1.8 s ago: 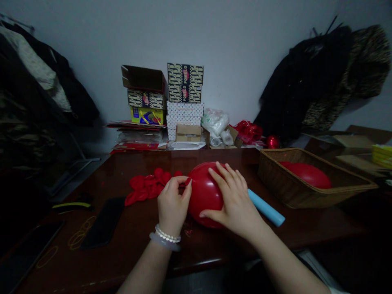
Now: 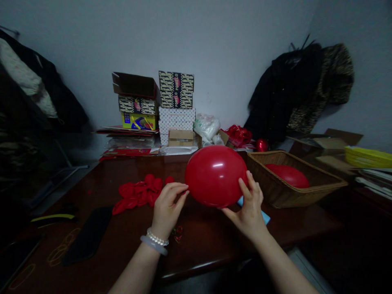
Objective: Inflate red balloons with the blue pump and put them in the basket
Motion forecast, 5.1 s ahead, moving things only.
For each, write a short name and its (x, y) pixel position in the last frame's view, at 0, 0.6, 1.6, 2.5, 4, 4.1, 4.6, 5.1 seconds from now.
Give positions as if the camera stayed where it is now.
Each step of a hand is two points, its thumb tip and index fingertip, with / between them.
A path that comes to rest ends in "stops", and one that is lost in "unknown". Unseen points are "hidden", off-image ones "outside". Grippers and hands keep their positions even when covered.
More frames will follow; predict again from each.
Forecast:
red balloon: (217, 176) (251, 167) (301, 145) (285, 144) (277, 147) stops
left hand: (186, 193)/(189, 188) (229, 195)/(229, 174) (279, 165)/(288, 145) (275, 163)/(271, 142) (215, 196)/(214, 182) (206, 202)/(206, 188) (177, 207)/(178, 198) (174, 206)/(173, 199)
right hand: (224, 202)/(241, 180) (262, 197)/(279, 179) (305, 170)/(336, 146) (291, 161)/(298, 137) (224, 196)/(220, 192) (214, 201)/(211, 195) (202, 216)/(199, 214) (199, 218)/(196, 217)

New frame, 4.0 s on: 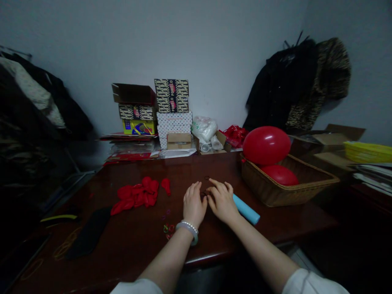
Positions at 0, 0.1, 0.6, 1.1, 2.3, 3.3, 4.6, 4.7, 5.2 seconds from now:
red balloon: (166, 185) (166, 185) (166, 185) (166, 185) (169, 189) (188, 206) (170, 207) (165, 207) (159, 198)
left hand: (203, 196)/(203, 183) (195, 202)/(196, 189) (169, 208)/(170, 199) (167, 207)/(167, 200) (171, 196)/(172, 192) (186, 207)/(187, 205) (173, 200)/(175, 198) (168, 200)/(168, 197) (163, 192)/(162, 187)
right hand: (211, 196)/(208, 192) (202, 201)/(200, 196) (192, 216)/(189, 214) (189, 218)/(186, 217) (190, 218)/(188, 217) (192, 204)/(187, 214) (183, 210)/(183, 215) (196, 199)/(197, 203) (228, 203)/(233, 191)

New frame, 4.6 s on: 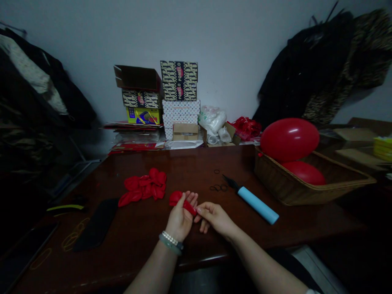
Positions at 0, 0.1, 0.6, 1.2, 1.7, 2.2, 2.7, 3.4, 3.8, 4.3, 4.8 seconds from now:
red balloon: (181, 201) (174, 201) (168, 191) (158, 189) (157, 189) (160, 191) (158, 198) (154, 201) (154, 201) (125, 197) (127, 201)
blue hand pump: (253, 201) (253, 201) (253, 199) (207, 199) (208, 200) (207, 200) (206, 204) (204, 208) (202, 208) (207, 200) (212, 198)
left hand: (185, 195)/(187, 193) (179, 194)/(179, 192) (174, 186)/(173, 180) (161, 183)/(160, 177) (158, 182)/(156, 176) (166, 182)/(165, 175) (172, 182)/(178, 177) (169, 180)/(177, 179) (160, 182)/(167, 196) (142, 183)/(147, 193) (144, 187)/(148, 196)
right hand: (197, 206)/(196, 212) (210, 195)/(210, 199) (242, 199)/(247, 187) (208, 206)/(204, 190) (208, 206)/(204, 191) (207, 207)/(203, 191) (204, 211)/(199, 195) (196, 213)/(198, 194) (195, 212)/(195, 196) (204, 202)/(204, 191) (209, 202)/(208, 189)

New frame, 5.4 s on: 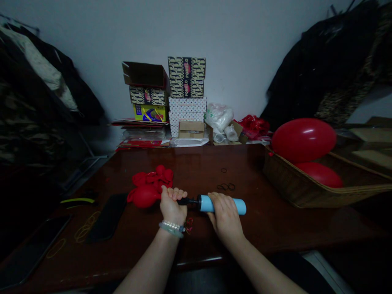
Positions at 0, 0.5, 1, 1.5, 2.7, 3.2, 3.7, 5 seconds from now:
red balloon: (145, 196) (140, 194) (130, 196) (141, 197) (134, 197) (153, 191) (132, 188) (132, 189)
blue hand pump: (214, 205) (213, 204) (221, 200) (218, 202) (227, 198) (216, 208) (220, 204) (218, 203)
left hand: (165, 184)/(170, 197) (160, 181)/(165, 194) (150, 182)/(154, 193) (163, 183)/(168, 196) (155, 181)/(159, 193) (176, 182)/(178, 195) (154, 176)/(155, 187) (157, 177)/(158, 188)
right hand: (209, 208)/(208, 195) (208, 207)/(207, 193) (217, 203)/(216, 191) (213, 206)/(212, 193) (222, 202)/(221, 189) (209, 211)/(210, 197) (215, 210)/(215, 194) (213, 209)/(213, 193)

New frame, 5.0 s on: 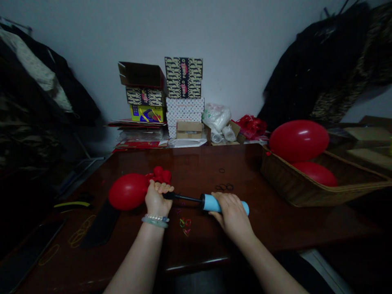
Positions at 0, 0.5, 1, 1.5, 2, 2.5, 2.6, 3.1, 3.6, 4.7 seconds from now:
red balloon: (129, 192) (135, 193) (141, 196) (125, 196) (142, 195) (135, 195) (129, 195) (127, 197) (143, 198) (138, 196)
left hand: (155, 178)/(156, 190) (161, 181)/(164, 193) (166, 182)/(172, 196) (151, 181)/(154, 192) (169, 182)/(171, 195) (163, 181)/(165, 193) (157, 180)/(160, 192) (157, 181)/(160, 193) (169, 184)/(175, 197) (166, 182)/(169, 195)

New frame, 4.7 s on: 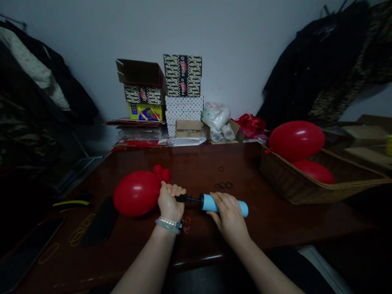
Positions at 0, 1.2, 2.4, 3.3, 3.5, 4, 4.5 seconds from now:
red balloon: (137, 194) (122, 195) (118, 198) (140, 197) (126, 194) (121, 197) (143, 194)
blue hand pump: (216, 205) (223, 200) (220, 198) (214, 205) (215, 201) (224, 199) (216, 206)
left hand: (166, 180)/(168, 193) (153, 178)/(156, 190) (149, 179)/(153, 190) (170, 181)/(173, 194) (159, 178)/(164, 191) (152, 178)/(157, 192) (171, 180)/(176, 195)
right hand: (210, 209)/(210, 193) (217, 206)/(216, 190) (216, 205)/(216, 190) (208, 211)/(208, 194) (210, 209)/(210, 191) (218, 204)/(218, 188) (209, 210)/(209, 194)

